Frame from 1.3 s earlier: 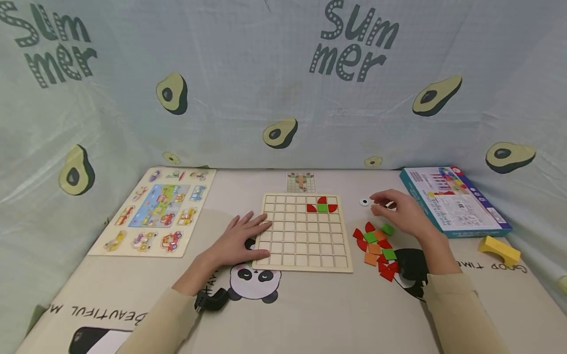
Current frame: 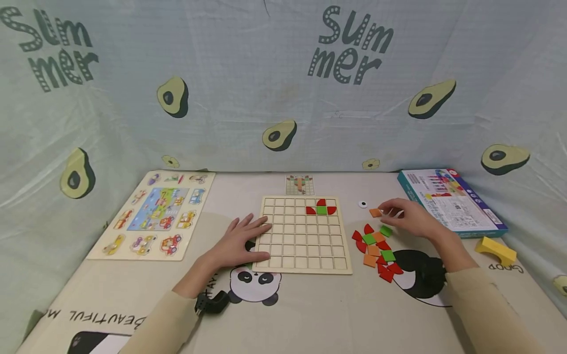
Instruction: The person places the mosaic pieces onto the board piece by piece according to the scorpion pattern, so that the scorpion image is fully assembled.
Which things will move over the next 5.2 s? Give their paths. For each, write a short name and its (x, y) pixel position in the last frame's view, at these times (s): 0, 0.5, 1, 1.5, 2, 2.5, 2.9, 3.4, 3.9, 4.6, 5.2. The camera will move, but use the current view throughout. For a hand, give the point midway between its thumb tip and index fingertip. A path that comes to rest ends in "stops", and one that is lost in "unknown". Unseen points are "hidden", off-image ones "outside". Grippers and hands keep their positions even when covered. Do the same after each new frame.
white eye mosaic tile: hidden (382, 208) (384, 208) (384, 208) (381, 201) (345, 196) (322, 196) (314, 199) (310, 202) stops
right hand: (376, 215) (372, 210) (377, 208) (379, 209) (375, 204) (339, 198) (318, 198) (308, 201) (305, 203) (310, 200) (335, 207)

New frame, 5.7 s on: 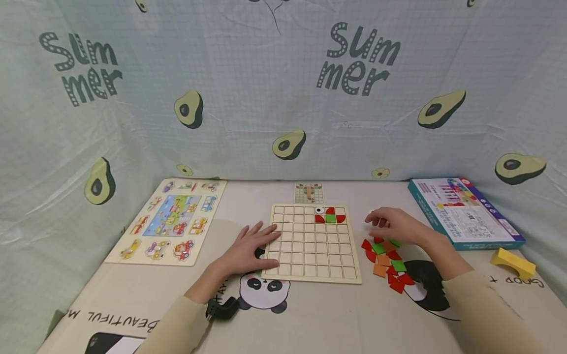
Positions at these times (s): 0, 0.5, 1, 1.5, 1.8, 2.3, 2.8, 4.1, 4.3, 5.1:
orange square mosaic tile: (388, 247) (388, 247) (388, 247) (389, 247) (388, 247) (384, 241) (363, 229) (319, 219) (314, 218) (310, 219)
right hand: (363, 229) (381, 245) (386, 250) (384, 248) (384, 249) (381, 244) (362, 231) (317, 219) (312, 219) (307, 220)

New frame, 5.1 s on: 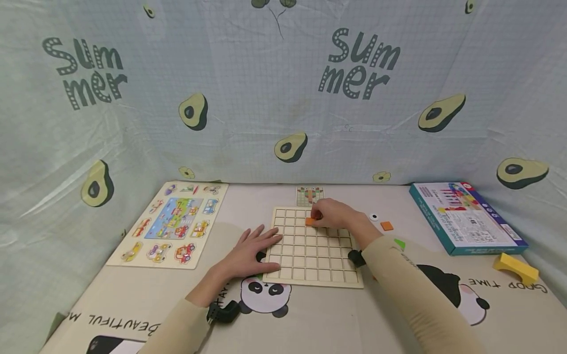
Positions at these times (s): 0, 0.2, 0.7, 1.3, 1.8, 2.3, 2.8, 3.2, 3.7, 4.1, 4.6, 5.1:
right hand: (308, 223) (309, 223) (308, 223) (315, 220) (333, 221) (348, 228) (360, 238) (364, 244) (361, 249) (359, 247) (359, 248) (357, 243)

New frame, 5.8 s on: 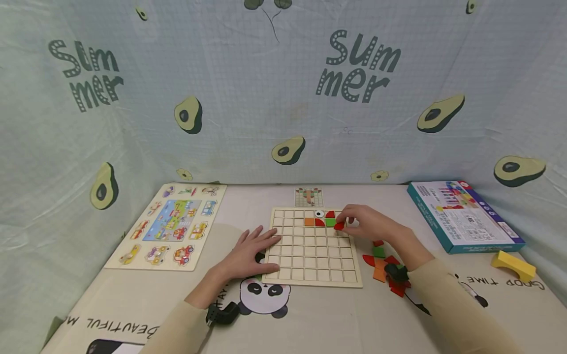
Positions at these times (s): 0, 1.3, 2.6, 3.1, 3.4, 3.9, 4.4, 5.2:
red quarter-circle mosaic tile: (339, 226) (300, 222) stops
right hand: (335, 228) (296, 221) (308, 217) (336, 212) (350, 213) (365, 216) (365, 217) (357, 217)

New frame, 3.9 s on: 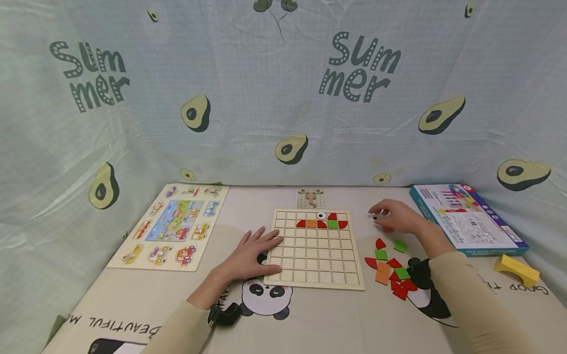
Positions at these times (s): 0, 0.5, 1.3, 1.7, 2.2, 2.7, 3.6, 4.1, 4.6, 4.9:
white eye mosaic tile: (376, 217) (375, 218) (364, 217) (348, 213) (326, 210) (309, 211) (303, 216) stops
right hand: (367, 217) (368, 219) (359, 219) (343, 215) (321, 212) (304, 214) (297, 216) (297, 216) (303, 213) (307, 213)

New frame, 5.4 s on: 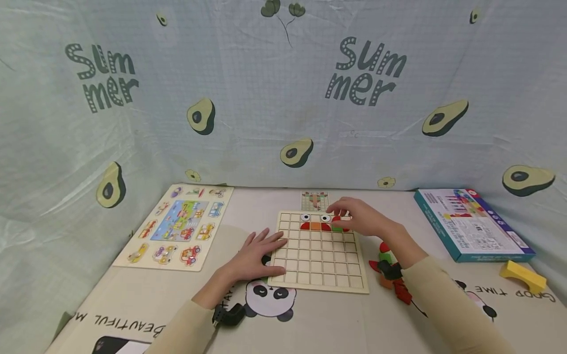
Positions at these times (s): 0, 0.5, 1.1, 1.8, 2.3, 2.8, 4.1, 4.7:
green square mosaic tile: (386, 258) (386, 258) (386, 258) (386, 258) (385, 258) (384, 257) (338, 224) (306, 219)
right hand: (325, 219) (350, 228) (367, 236) (374, 247) (377, 257) (377, 259) (333, 225) (301, 221)

